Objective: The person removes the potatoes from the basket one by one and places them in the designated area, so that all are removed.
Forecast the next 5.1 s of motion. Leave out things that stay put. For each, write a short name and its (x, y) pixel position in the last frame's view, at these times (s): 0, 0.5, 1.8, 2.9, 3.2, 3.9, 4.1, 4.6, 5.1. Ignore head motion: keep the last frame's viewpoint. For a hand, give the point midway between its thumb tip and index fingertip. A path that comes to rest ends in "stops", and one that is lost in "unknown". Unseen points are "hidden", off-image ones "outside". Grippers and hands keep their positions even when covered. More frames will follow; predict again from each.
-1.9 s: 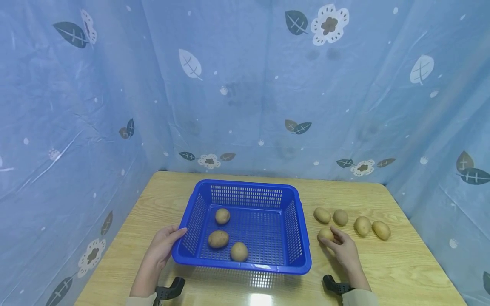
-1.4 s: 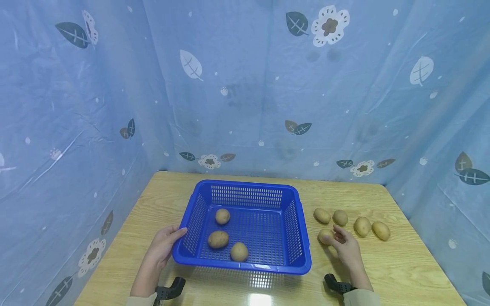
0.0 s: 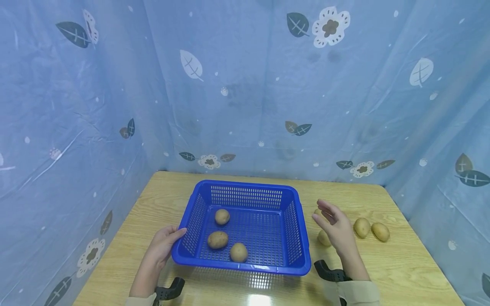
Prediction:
right hand: (318, 208) (303, 201) (250, 199) (238, 227) (238, 238) (238, 251) (237, 252) (237, 255) (238, 256)

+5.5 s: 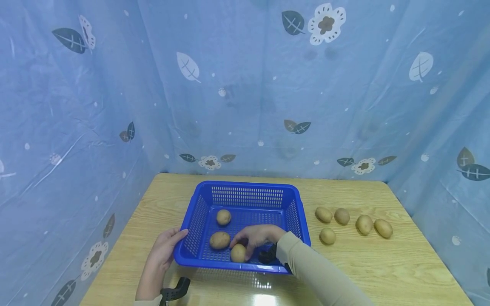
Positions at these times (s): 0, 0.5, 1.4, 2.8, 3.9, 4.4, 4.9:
large oval potato: (239, 252) (239, 253) (239, 226) (262, 196) (322, 199) (341, 212) (346, 225)
right hand: (238, 256) (239, 256) (239, 229) (263, 194) (327, 198) (345, 212) (351, 224)

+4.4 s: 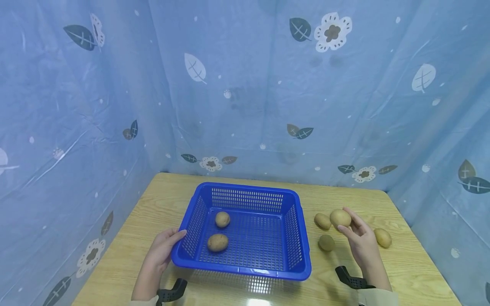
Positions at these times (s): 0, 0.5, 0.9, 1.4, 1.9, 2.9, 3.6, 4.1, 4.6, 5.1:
large oval potato: (341, 218) (346, 232) (347, 240) (345, 245) stops
right hand: (345, 219) (350, 231) (351, 238) (350, 243) (349, 243) (356, 242) (345, 232) (329, 222) (324, 214) (311, 207)

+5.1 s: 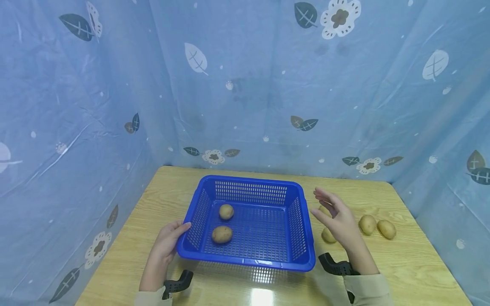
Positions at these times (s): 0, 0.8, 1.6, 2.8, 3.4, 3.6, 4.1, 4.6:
right hand: (316, 200) (279, 192) (250, 186) (229, 186) (229, 197) (228, 202) (227, 211) (225, 212)

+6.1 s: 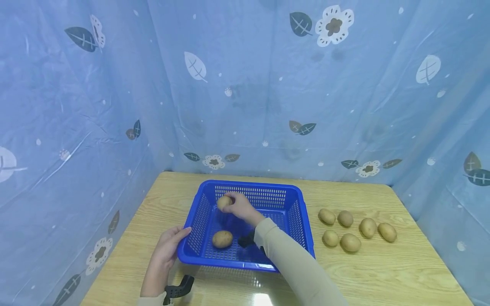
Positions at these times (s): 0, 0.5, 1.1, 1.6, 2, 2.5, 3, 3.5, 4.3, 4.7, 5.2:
round yellow-brown potato: (225, 203) (231, 195) (242, 186) (257, 184) (276, 186) (299, 191) (327, 204) (352, 221) (372, 241) (372, 244) (370, 245)
right hand: (223, 204) (229, 194) (240, 186) (257, 182) (277, 186) (302, 191) (333, 204) (357, 220) (379, 239) (379, 242) (378, 243)

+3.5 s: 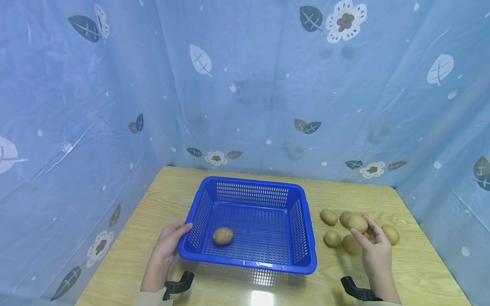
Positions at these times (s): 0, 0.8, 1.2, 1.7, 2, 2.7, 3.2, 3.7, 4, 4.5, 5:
round yellow-brown potato: (358, 224) (377, 244) (376, 247) stops
right hand: (361, 222) (382, 241) (382, 244) (380, 245) (380, 245) (388, 246) (387, 239) (359, 224) (342, 217) (324, 209) (296, 201)

